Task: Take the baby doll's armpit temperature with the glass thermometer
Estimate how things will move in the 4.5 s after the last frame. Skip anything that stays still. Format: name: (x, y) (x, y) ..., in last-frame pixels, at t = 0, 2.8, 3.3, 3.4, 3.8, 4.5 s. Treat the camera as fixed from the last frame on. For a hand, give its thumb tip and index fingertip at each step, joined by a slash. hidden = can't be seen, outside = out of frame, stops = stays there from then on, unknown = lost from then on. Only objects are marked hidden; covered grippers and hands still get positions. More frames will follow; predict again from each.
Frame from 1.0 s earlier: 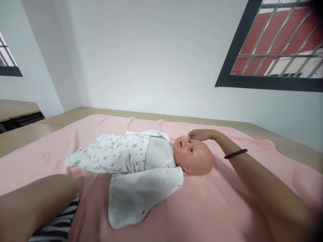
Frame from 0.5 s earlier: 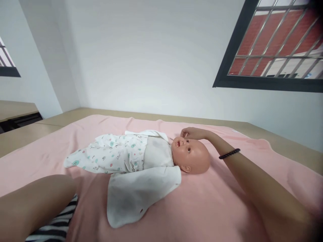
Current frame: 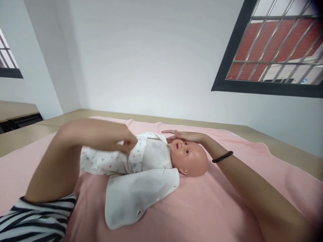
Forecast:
white patterned baby shirt: (144, 177) (144, 171) (145, 167) (147, 172) (145, 164) (146, 166)
right hand: (173, 131)/(162, 132) (162, 200)/(158, 179) (163, 186)/(160, 183) (167, 182)/(162, 181) (167, 144)/(171, 148) (169, 150)/(173, 151)

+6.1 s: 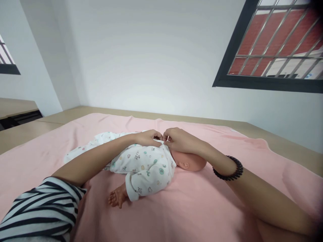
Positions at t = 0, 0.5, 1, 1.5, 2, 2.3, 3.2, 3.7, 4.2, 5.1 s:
white patterned baby shirt: (146, 163) (146, 163) (143, 160) (143, 162) (143, 162) (143, 162) (143, 161) (137, 160) stops
left hand: (159, 146)/(162, 145) (161, 146)/(161, 145) (148, 139)/(149, 142) (144, 141)/(144, 144) (144, 142)/(141, 142) (142, 141)/(144, 144) (145, 142)/(148, 140) (133, 141)/(138, 141) (132, 143)/(136, 141) (132, 146)/(134, 142)
right hand: (167, 143)/(167, 145) (168, 144)/(168, 145) (160, 148)/(154, 144) (168, 153)/(164, 159) (160, 153)/(156, 157) (160, 157)/(156, 156) (161, 158)/(148, 146) (163, 158)/(149, 149) (163, 157)/(149, 147) (163, 157)/(151, 149)

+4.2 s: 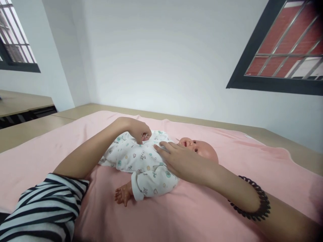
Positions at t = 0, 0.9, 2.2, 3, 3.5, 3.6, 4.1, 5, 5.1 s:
left hand: (139, 143)/(143, 141) (139, 145)/(141, 142) (137, 147)/(141, 144) (138, 145)/(139, 142) (138, 147)/(140, 143) (138, 146)/(140, 143) (139, 145)/(140, 143) (140, 144)/(133, 138) (139, 144)/(133, 140)
right hand: (170, 160)/(156, 148) (171, 159)/(158, 151) (144, 168)/(140, 149) stops

